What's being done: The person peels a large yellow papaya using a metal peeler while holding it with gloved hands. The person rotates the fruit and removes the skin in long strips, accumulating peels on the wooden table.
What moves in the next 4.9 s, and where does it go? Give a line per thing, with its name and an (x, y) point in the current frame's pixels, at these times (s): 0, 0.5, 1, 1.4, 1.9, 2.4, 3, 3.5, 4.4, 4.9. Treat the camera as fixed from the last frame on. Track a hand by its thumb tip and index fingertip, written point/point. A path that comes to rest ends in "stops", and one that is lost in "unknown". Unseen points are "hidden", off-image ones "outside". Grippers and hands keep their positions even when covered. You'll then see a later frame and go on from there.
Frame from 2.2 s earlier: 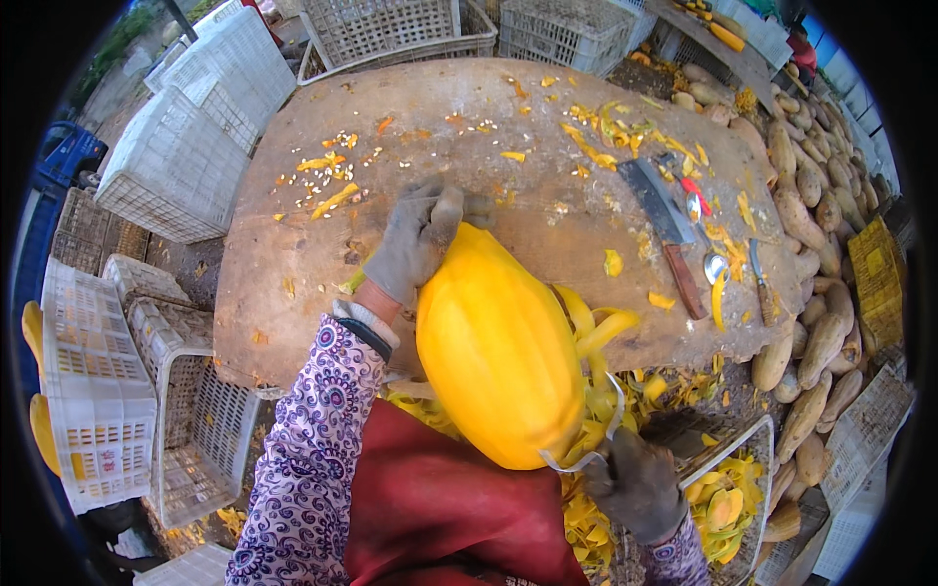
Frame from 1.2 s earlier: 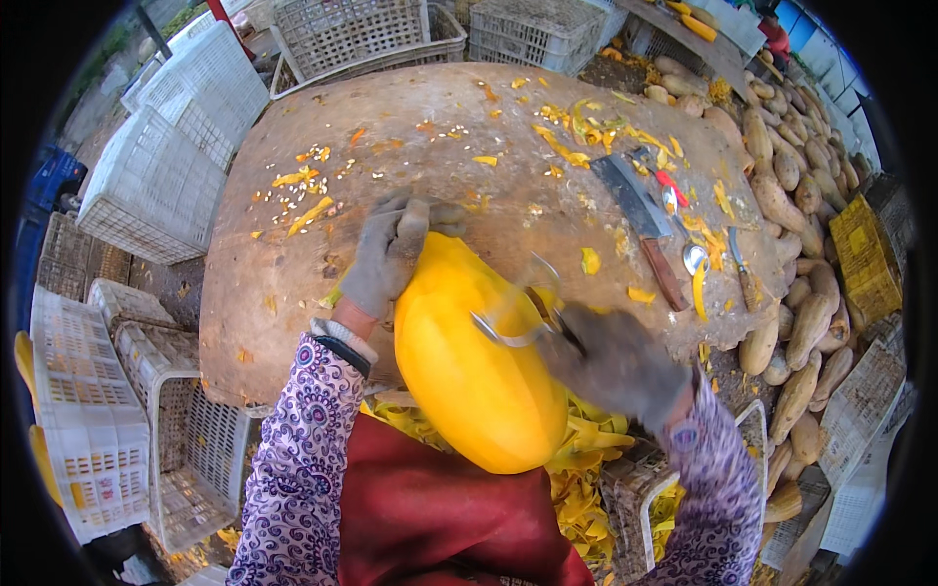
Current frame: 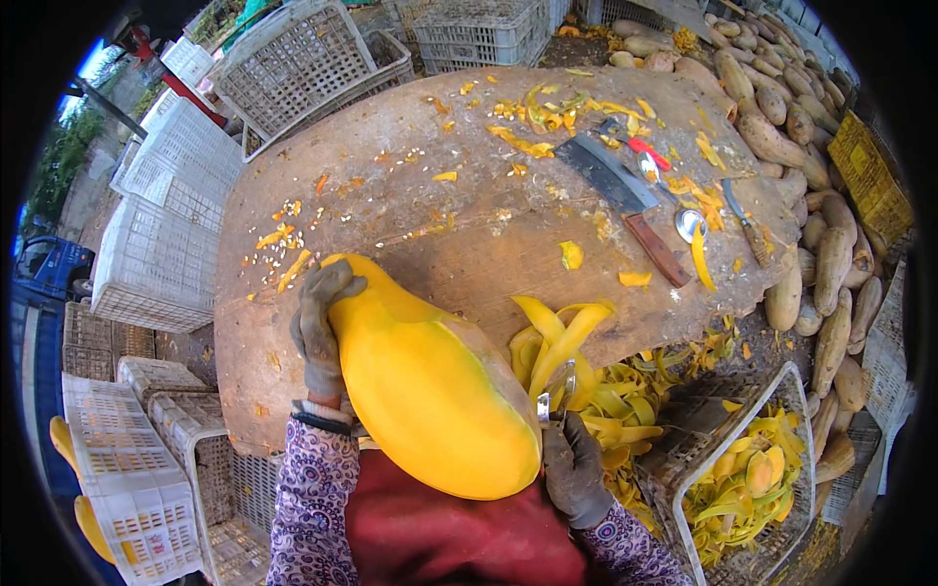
large yellow papaya: (432, 387) (423, 386) (457, 377) (436, 381) (424, 409) (421, 411) (427, 407) (425, 410) (462, 397) (471, 401)
metal peeler: (557, 398) (554, 383) (587, 355) (576, 335) (527, 360) (415, 369) (585, 461) (379, 362) (459, 345) (477, 338)
left hand: (340, 308)/(346, 279) (340, 311)/(340, 276) (404, 278)/(387, 290) (357, 310)/(359, 312) (345, 325)/(354, 310) (332, 317)/(351, 313) (330, 311)/(351, 309) (330, 311)/(351, 309) (366, 300)/(369, 305) (383, 286)/(378, 293)
right hand: (545, 428)/(539, 431) (542, 425)/(541, 414) (577, 401)/(573, 373) (571, 385)/(568, 354) (537, 387)/(546, 379) (448, 389)/(472, 367) (585, 482)/(605, 477) (417, 392)/(444, 368) (496, 368)/(527, 364) (506, 364)/(531, 354)

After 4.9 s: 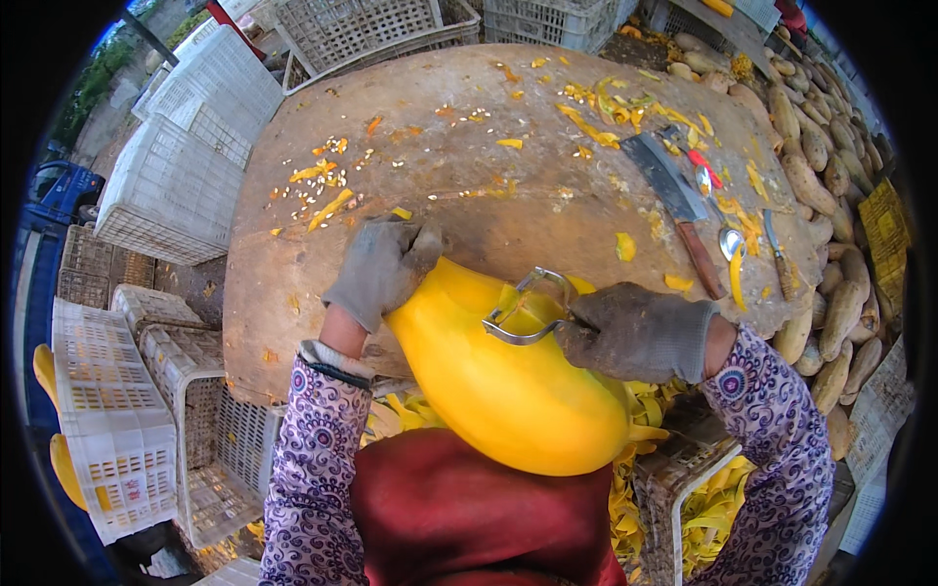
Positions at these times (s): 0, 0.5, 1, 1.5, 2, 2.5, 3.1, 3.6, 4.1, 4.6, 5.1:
large yellow papaya: (506, 374) (509, 371) (512, 370) (506, 362) (493, 327) (503, 343) (499, 348) (478, 345) stops
metal peeler: (532, 309) (620, 384) (678, 432) (649, 374) (623, 346) (588, 332) (550, 308) (581, 342) (556, 386) (552, 327) (569, 448)
left hand: (436, 240)/(425, 247) (428, 239)/(429, 246) (428, 237)/(427, 242) (400, 229)/(415, 233) (417, 182)/(417, 180) (515, 190)/(502, 184) (509, 188)/(499, 180) (484, 182)/(487, 189) stops
right hand: (562, 340)/(579, 335) (630, 405)/(639, 405) (665, 456)/(656, 453) (595, 429)/(602, 392) (581, 397)/(572, 375) (589, 365)/(591, 374) (597, 345)/(602, 334) (593, 387)/(601, 377) (576, 408)/(599, 401) (577, 359)/(589, 355) (583, 465)/(609, 464)

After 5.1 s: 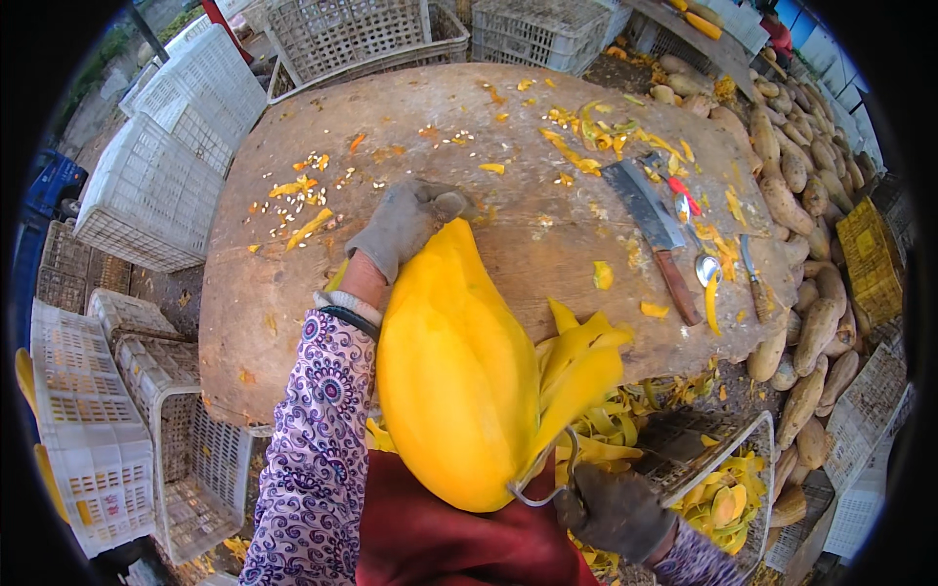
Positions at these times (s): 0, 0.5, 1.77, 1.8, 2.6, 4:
metal peeler: (547, 472) (478, 375) (525, 429) (527, 434) (525, 310) (535, 464)
left hand: (458, 206)/(460, 212) (450, 204)/(455, 211) (448, 201)/(456, 207) (449, 201)/(457, 208) (445, 200)/(454, 208) (436, 197)/(450, 205)
right hand: (560, 487)/(586, 486) (507, 420)/(543, 411) (538, 447)/(557, 441) (538, 455)/(557, 448) (542, 353)/(548, 343) (545, 481)/(553, 484)

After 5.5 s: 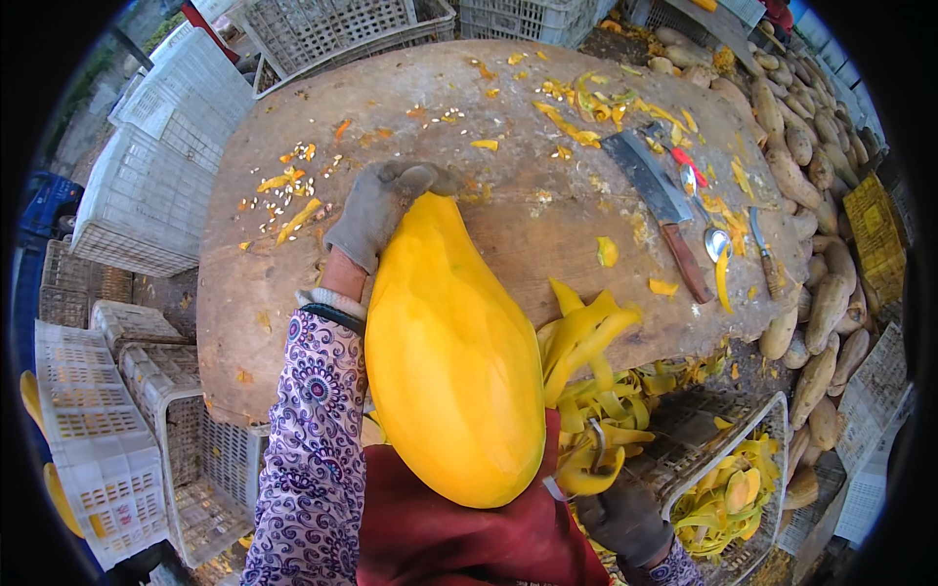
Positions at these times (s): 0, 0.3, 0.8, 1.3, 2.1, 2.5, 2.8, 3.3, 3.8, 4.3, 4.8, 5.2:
large yellow papaya: (454, 356) (452, 356) (445, 353) (408, 354) (417, 366) (420, 368) (429, 371) (437, 368) stops
metal peeler: (580, 466) (557, 374) (533, 359) (461, 367) (441, 306) (522, 430) (532, 440) (551, 462) (499, 340) (499, 405) (545, 470) (554, 453)
left hand: (428, 175)/(442, 181) (426, 173)/(438, 180) (392, 174)/(413, 183) (317, 219)/(336, 211) (409, 266)/(423, 261) (416, 266)/(421, 262) (417, 264)/(421, 260) (418, 259)/(424, 257) (418, 256)/(422, 254) (419, 257)/(425, 254) (412, 258)/(418, 256) (417, 253)/(426, 257)
right hand: (581, 486)/(585, 474) (555, 413)/(546, 414) (524, 393)/(516, 399) (472, 410)/(499, 387) (476, 360)/(506, 339) (534, 450)/(566, 444) (535, 470)/(565, 469) (550, 496)/(572, 496) (522, 387)/(549, 381) (524, 430)/(558, 422) (551, 504)/(557, 477) (563, 486)/(571, 461)

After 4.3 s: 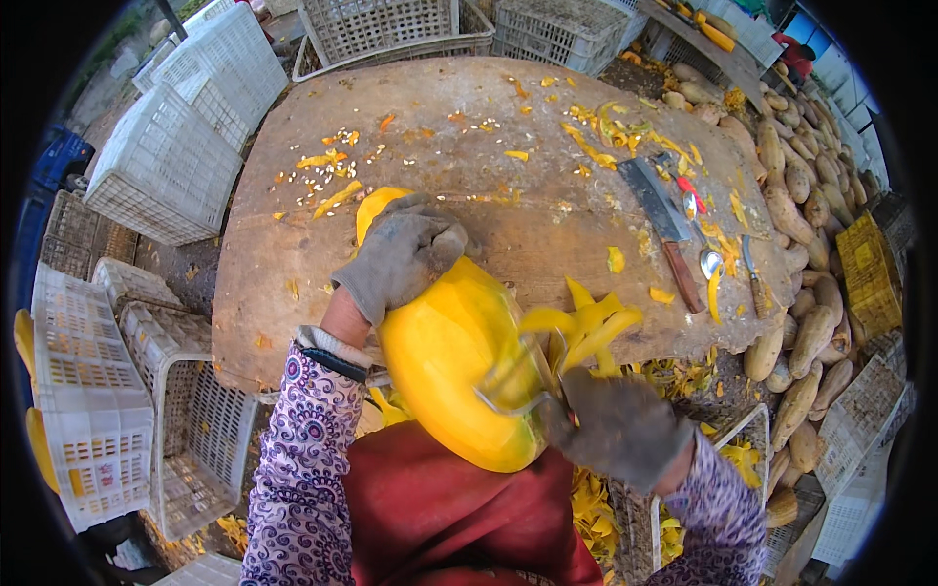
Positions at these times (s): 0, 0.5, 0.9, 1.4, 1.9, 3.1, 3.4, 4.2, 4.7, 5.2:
metal peeler: (522, 378) (552, 449) (559, 435) (552, 450) (536, 412) (522, 324) (501, 328) (556, 459) (550, 427) (568, 421)
left hand: (459, 242)/(459, 242) (454, 241)/(454, 243) (459, 238)/(461, 245) (449, 239)/(451, 246) (450, 236)/(454, 245) (449, 247)/(450, 249) (451, 251)/(448, 253) (445, 246)/(446, 248) (442, 242)/(447, 245) (427, 245)/(434, 249)
right hand: (543, 401)/(573, 396) (556, 481)/(562, 456) (567, 467)/(574, 444) (549, 487)/(549, 477) (562, 443)/(582, 433) (553, 366)/(575, 362) (534, 370)/(560, 362) (562, 488)/(563, 473) (565, 461)/(592, 452) (569, 435)/(574, 433)

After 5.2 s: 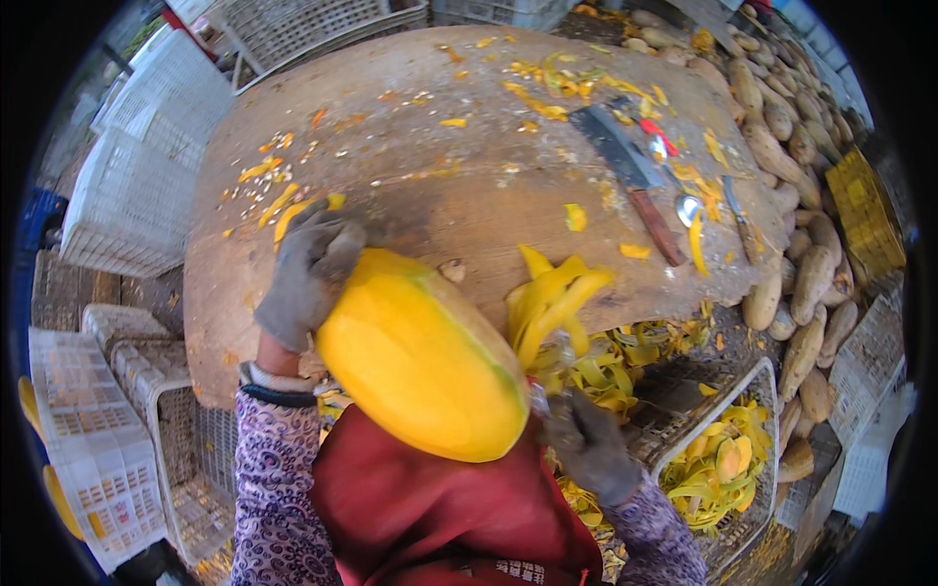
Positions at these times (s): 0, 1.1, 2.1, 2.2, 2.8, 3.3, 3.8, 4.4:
large yellow papaya: (415, 346) (373, 352) (385, 354) stops
metal peeler: (539, 403) (489, 349) (399, 305) (432, 336) (522, 441) (478, 338) (399, 313) (548, 448)
left hand: (356, 237)/(369, 239) (296, 290)/(322, 262) (315, 250)/(340, 250) (316, 250)/(340, 249) (320, 252)/(342, 250) (311, 249)/(339, 250) (320, 247)/(343, 250) (308, 254)/(332, 251)
right hand: (542, 419)/(548, 414) (476, 393)/(476, 368) (438, 335)/(464, 329) (473, 374)/(498, 362) (539, 465)/(552, 461) (505, 374)/(527, 366) (440, 349)/(465, 329) (545, 474)/(553, 467)

